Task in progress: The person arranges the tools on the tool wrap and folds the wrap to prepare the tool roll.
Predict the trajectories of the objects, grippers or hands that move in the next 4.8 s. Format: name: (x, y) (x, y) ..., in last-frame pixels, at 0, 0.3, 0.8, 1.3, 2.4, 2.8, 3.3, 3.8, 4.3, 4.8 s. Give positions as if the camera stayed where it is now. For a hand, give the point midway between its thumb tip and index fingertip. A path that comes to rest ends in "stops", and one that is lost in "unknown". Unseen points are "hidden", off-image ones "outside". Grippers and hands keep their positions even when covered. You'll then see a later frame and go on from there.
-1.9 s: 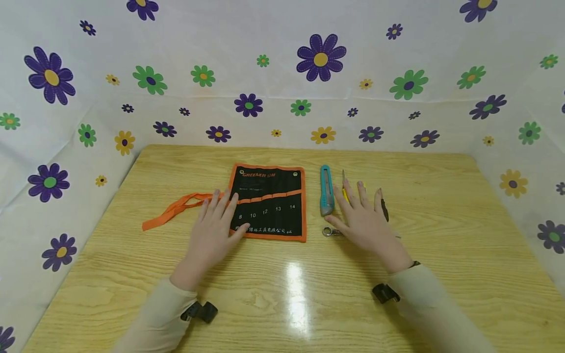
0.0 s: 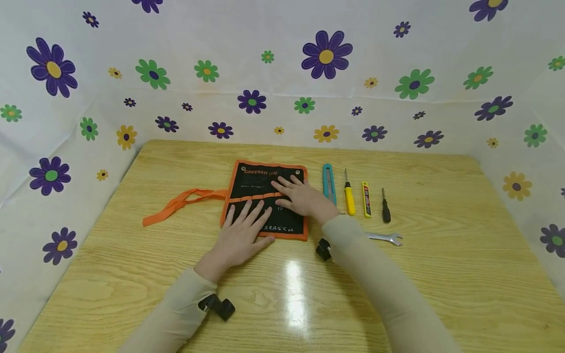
left hand: (275, 222) (275, 221) (271, 217) (267, 214) (263, 205) unknown

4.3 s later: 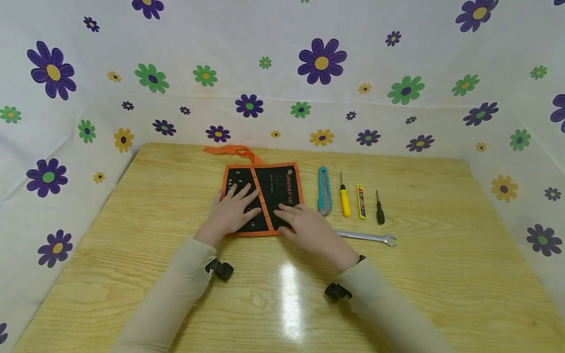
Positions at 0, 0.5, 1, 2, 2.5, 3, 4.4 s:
teal utility knife: (324, 191) (324, 191) (324, 189) (317, 192) (316, 190) (310, 185) (295, 218)
right hand: (278, 220) (319, 199) (320, 194) (319, 198) (324, 196) (318, 189) (304, 216)

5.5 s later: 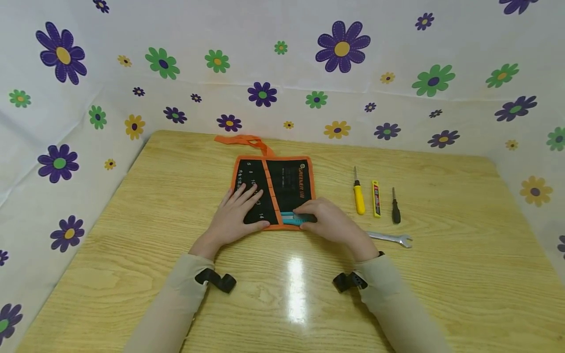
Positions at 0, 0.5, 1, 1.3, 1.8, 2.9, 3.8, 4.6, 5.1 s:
silver combination wrench: (380, 236) (380, 236) (380, 236) (380, 236) (368, 232) (374, 231) (369, 212) (319, 198) (309, 198)
right hand: (297, 218) (285, 217) (287, 216) (321, 209) (382, 224) (399, 240) (390, 210) (343, 191) (331, 190)

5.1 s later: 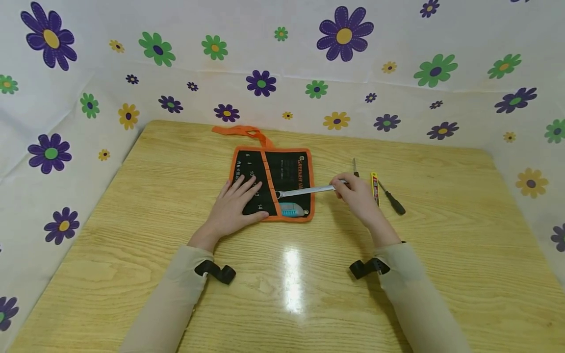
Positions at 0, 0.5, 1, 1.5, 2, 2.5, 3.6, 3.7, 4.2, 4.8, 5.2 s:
silver combination wrench: (310, 190) (301, 192) (297, 194) (292, 198) stops
small black screwdriver: (393, 200) (393, 200) (393, 200) (393, 200) (393, 200) (393, 200) (393, 200) (393, 200) (393, 199) (393, 199) (393, 186)
right hand: (331, 182) (322, 188) (323, 197) (310, 198) (301, 196) (300, 195) (373, 179) (379, 181) (392, 196) (390, 200) (390, 189)

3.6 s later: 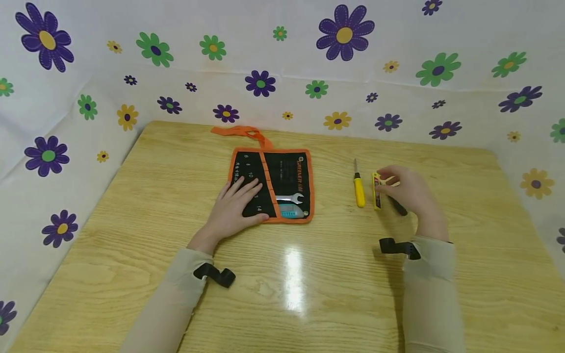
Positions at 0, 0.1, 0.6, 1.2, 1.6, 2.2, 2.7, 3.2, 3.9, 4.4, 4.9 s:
small black screwdriver: (396, 205) (396, 205) (394, 201) (395, 201) (394, 188) (343, 182) (299, 182) (287, 185) stops
right hand: (374, 180) (381, 182) (393, 197) (392, 201) (392, 190) (344, 185) (306, 183) (291, 184) stops

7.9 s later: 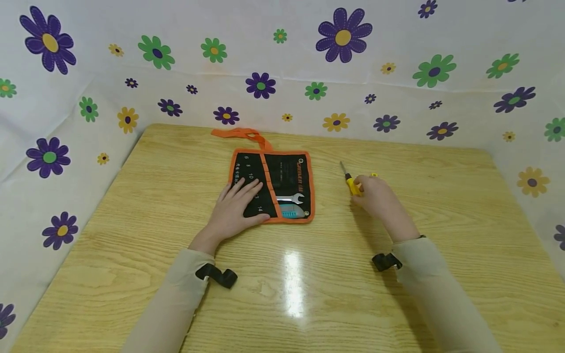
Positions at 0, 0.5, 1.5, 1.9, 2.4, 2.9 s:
yellow-handled screwdriver: (351, 183) (334, 175) (296, 173) (286, 175) stops
right hand: (353, 191) (342, 182) (308, 173) (297, 175) stops

